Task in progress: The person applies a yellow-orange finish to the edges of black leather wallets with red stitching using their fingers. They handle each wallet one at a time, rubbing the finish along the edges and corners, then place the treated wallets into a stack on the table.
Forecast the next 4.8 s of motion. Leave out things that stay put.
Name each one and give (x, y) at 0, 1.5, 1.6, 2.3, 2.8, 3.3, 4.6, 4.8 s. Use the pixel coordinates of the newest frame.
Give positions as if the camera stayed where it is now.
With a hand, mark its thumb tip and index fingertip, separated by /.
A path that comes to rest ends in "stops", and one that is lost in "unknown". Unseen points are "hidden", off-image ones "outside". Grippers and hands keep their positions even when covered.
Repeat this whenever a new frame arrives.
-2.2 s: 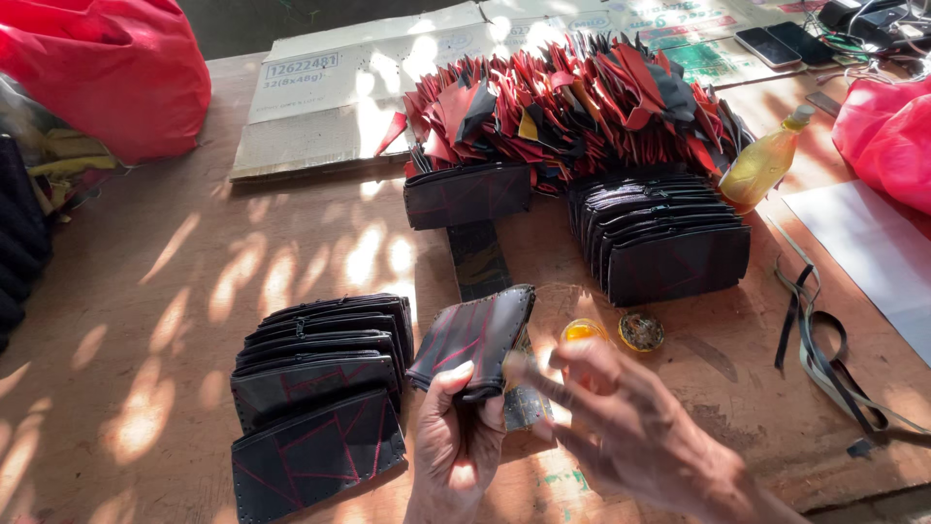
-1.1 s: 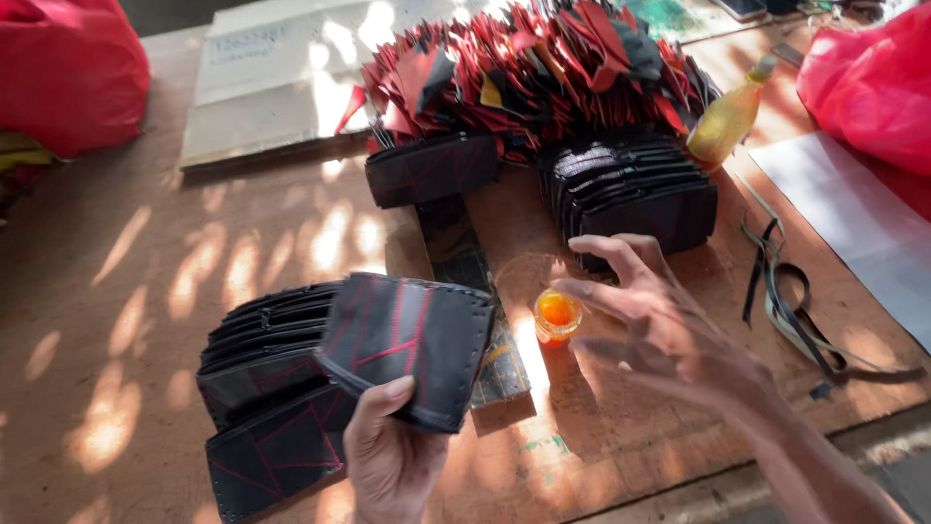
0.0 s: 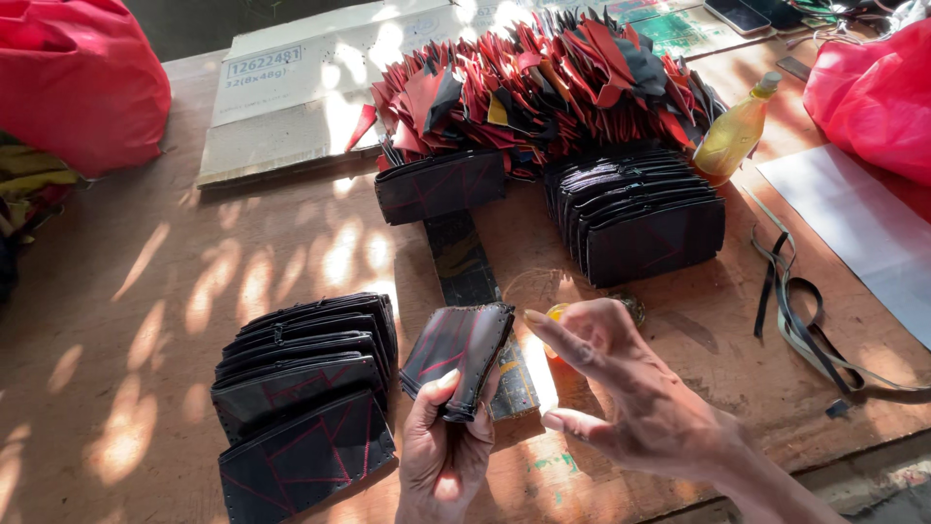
black leather wallet with red stitching: (457, 357) (463, 337) (467, 337) (464, 335) (424, 359) (412, 359) stops
left hand: (447, 377)/(476, 352) (468, 350)/(485, 345) (473, 350)/(486, 345) (467, 349)/(483, 339) (464, 389)/(457, 347) (462, 403)/(442, 355) (461, 390)/(445, 347) (462, 389)/(445, 345)
right hand: (550, 422)/(534, 313) (579, 386)/(522, 354) (564, 372)/(548, 313) (584, 403)/(514, 373) (578, 382)/(562, 333) (587, 376)/(549, 345) (584, 411)/(526, 410) (601, 390)/(530, 372)

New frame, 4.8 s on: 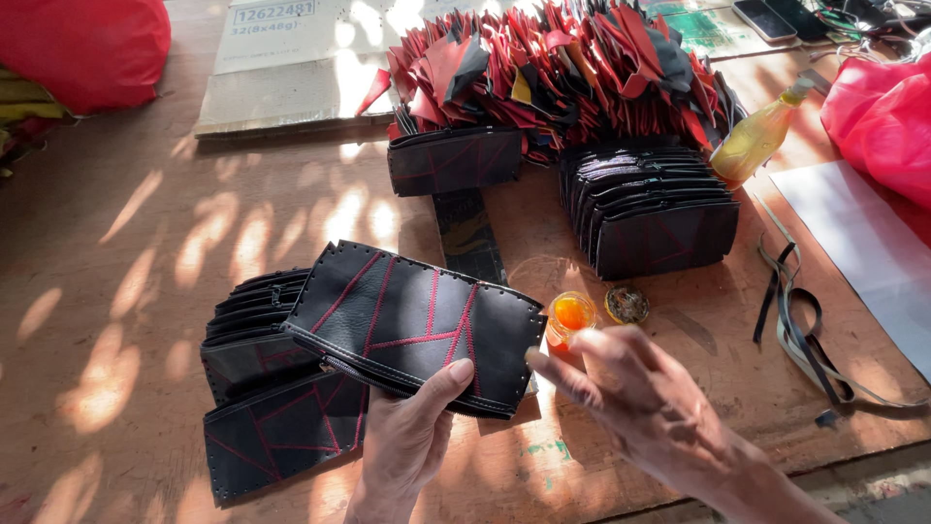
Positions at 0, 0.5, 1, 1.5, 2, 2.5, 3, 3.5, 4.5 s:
black leather wallet with red stitching: (415, 329) (416, 326) (415, 323) (362, 324) (354, 411) (367, 416) (366, 411) (360, 398) (352, 388)
left hand: (460, 368)/(445, 323) (458, 357)/(446, 314) (457, 346)/(455, 316) (412, 363)/(408, 334) (379, 347)/(385, 359) (387, 334)/(395, 361) (393, 328)/(400, 352) (384, 328)/(394, 352) (361, 332)/(387, 343)
right hand: (598, 381)/(532, 357) (600, 386)/(539, 364) (563, 421)/(526, 389) (612, 356)/(586, 314) (595, 341)/(607, 311) (542, 495)/(507, 384) (551, 512)/(502, 416) (544, 497)/(510, 408) (543, 466)/(497, 457)

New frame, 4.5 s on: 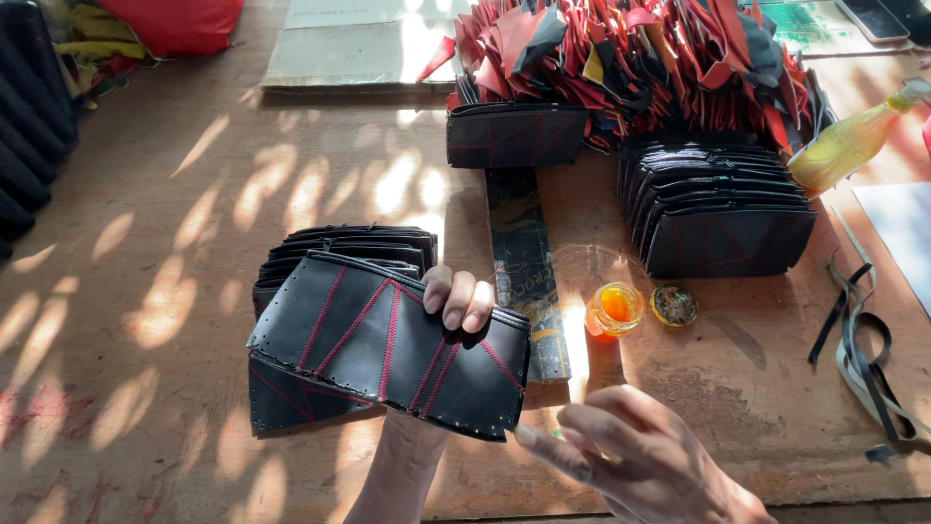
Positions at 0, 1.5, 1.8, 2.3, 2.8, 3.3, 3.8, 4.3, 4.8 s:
black leather wallet with red stitching: (390, 345) (475, 247) (517, 148) (515, 154) (512, 150) stops
black leather wallet with red stitching: (332, 383) (332, 383) (332, 383) (332, 383) (332, 383) (332, 383) (318, 413) (417, 372) (450, 366)
left hand: (403, 293)/(426, 307) (413, 241)/(398, 223) (483, 136)/(478, 119) (502, 144)/(499, 128) (498, 146)/(496, 116) (489, 288)/(494, 259) (344, 421)/(326, 358) (409, 370)/(398, 335) (467, 357)/(466, 326)
right hand: (563, 451)/(522, 434) (613, 395)/(619, 322) (567, 445)/(567, 386) (589, 451)/(587, 393) (595, 448)/(592, 389) (614, 438)/(609, 372) (622, 368)/(616, 311) (634, 368)/(628, 319) (560, 446)/(557, 350)

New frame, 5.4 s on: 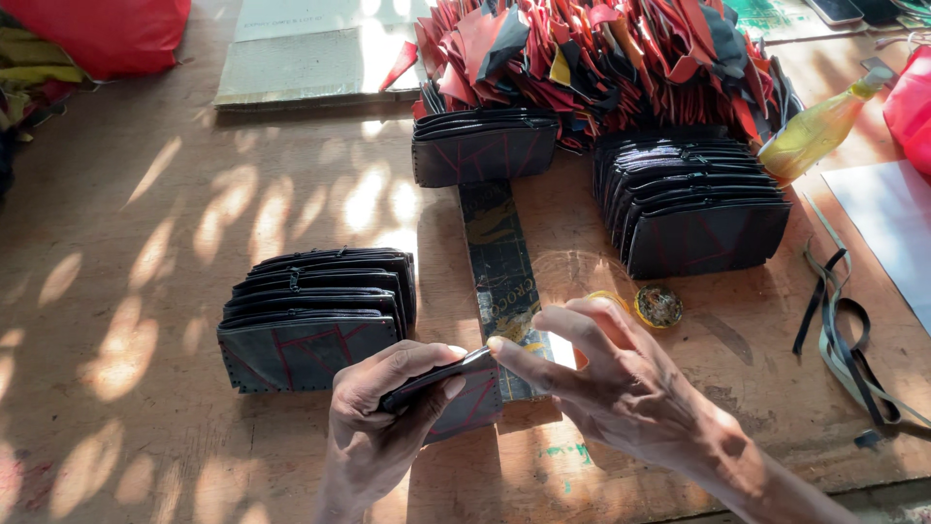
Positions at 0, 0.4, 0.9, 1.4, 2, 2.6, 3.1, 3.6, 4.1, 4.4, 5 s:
black leather wallet with red stitching: (442, 393) (445, 396) (449, 404) (453, 423) (444, 425) (440, 414) (366, 408) (393, 376) (390, 363) (372, 373) (346, 401)
left hand: (460, 384)/(460, 357) (463, 385)/(463, 358) (465, 397)/(463, 373) (470, 411)/(466, 392) (453, 409)/(445, 391) (456, 415)/(420, 364) (384, 460)/(368, 403) (432, 431)/(410, 370) (437, 405)/(404, 358) (435, 411)/(401, 364) (421, 415)/(390, 377)
right hand: (544, 383)/(503, 352) (559, 380)/(517, 344) (516, 459)/(514, 348) (578, 482)/(497, 382) outside/(487, 379) (739, 476)/(627, 328) (602, 354)/(589, 307) (621, 369)/(623, 333) (533, 486)/(546, 359) (540, 466)/(547, 362) (559, 425)/(571, 352)

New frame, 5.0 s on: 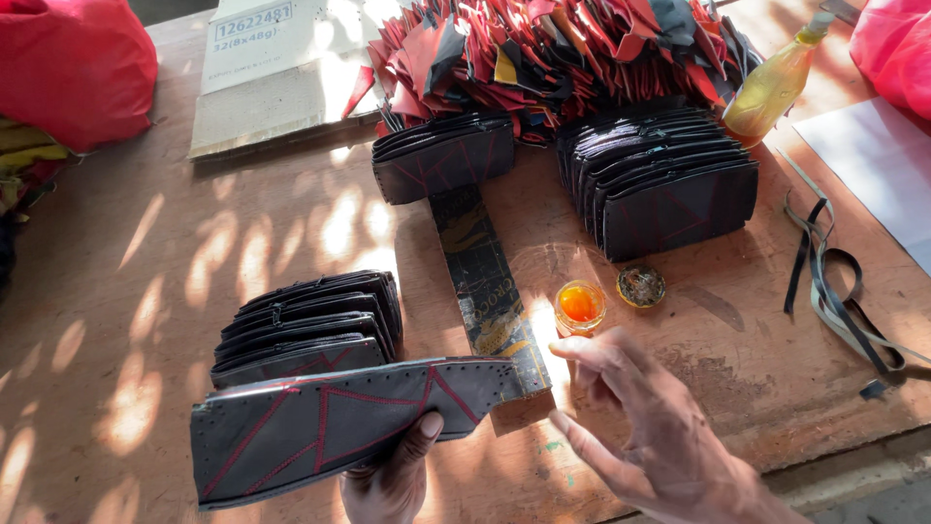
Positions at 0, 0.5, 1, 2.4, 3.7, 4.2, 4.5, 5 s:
black leather wallet with red stitching: (349, 425) (389, 445) (375, 437) (453, 469) (473, 417) (467, 392) (467, 397) (458, 379)
left hand: (427, 428)/(391, 395) (439, 425)/(428, 406) (429, 414)/(411, 387) (418, 445)/(442, 399) (478, 389)/(506, 360) (474, 363)/(502, 339) (475, 369)/(506, 340) (463, 354)/(483, 336)
right hand: (555, 421)/(555, 346) (583, 500)/(512, 355) (602, 460)/(526, 336) (618, 361)/(603, 310) (541, 487)/(510, 380) (561, 411)/(523, 376) (564, 396)/(530, 361) (567, 407)/(507, 394)

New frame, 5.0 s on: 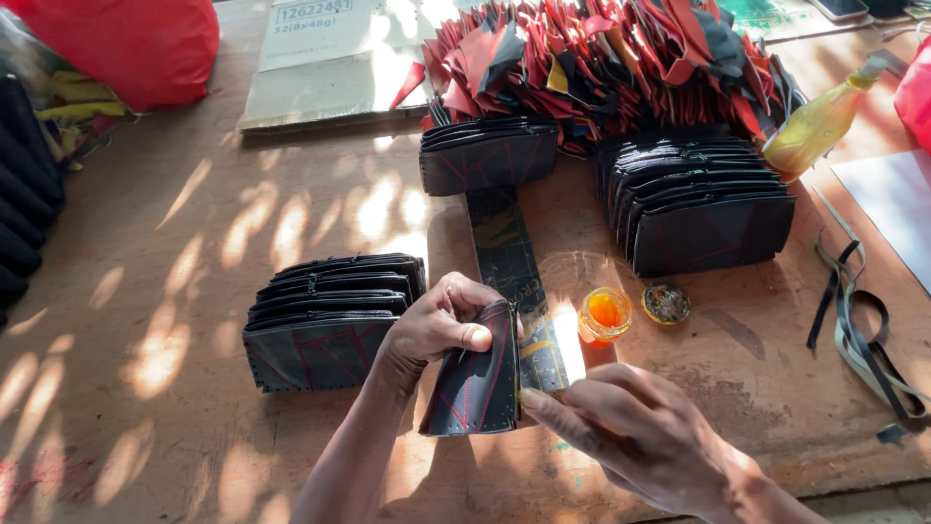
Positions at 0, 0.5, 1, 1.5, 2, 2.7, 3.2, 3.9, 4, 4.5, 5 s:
black leather wallet with red stitching: (474, 370) (472, 369) (471, 405) (450, 400) (447, 398) (442, 387) (437, 381) (433, 370) (432, 367) (440, 375) (444, 356)
left hand: (483, 346)/(503, 333) (483, 343)/(501, 333) (491, 381)/(529, 355) (506, 379)/(525, 359) (510, 380)/(528, 365) (509, 371)/(518, 358) (505, 360)/(517, 347) (499, 347)/(511, 332) (490, 346)/(500, 329) (482, 409)/(502, 368) (487, 427)/(514, 366)
right hand: (579, 411)/(528, 385) (578, 421)/(525, 400) (576, 391)/(538, 361) (613, 363)/(562, 340) (605, 391)/(566, 358) (595, 431)/(553, 414) (596, 445)/(552, 423) (610, 455)/(557, 436) (614, 412)/(586, 381) (615, 360)/(597, 311) (655, 368)/(663, 306)

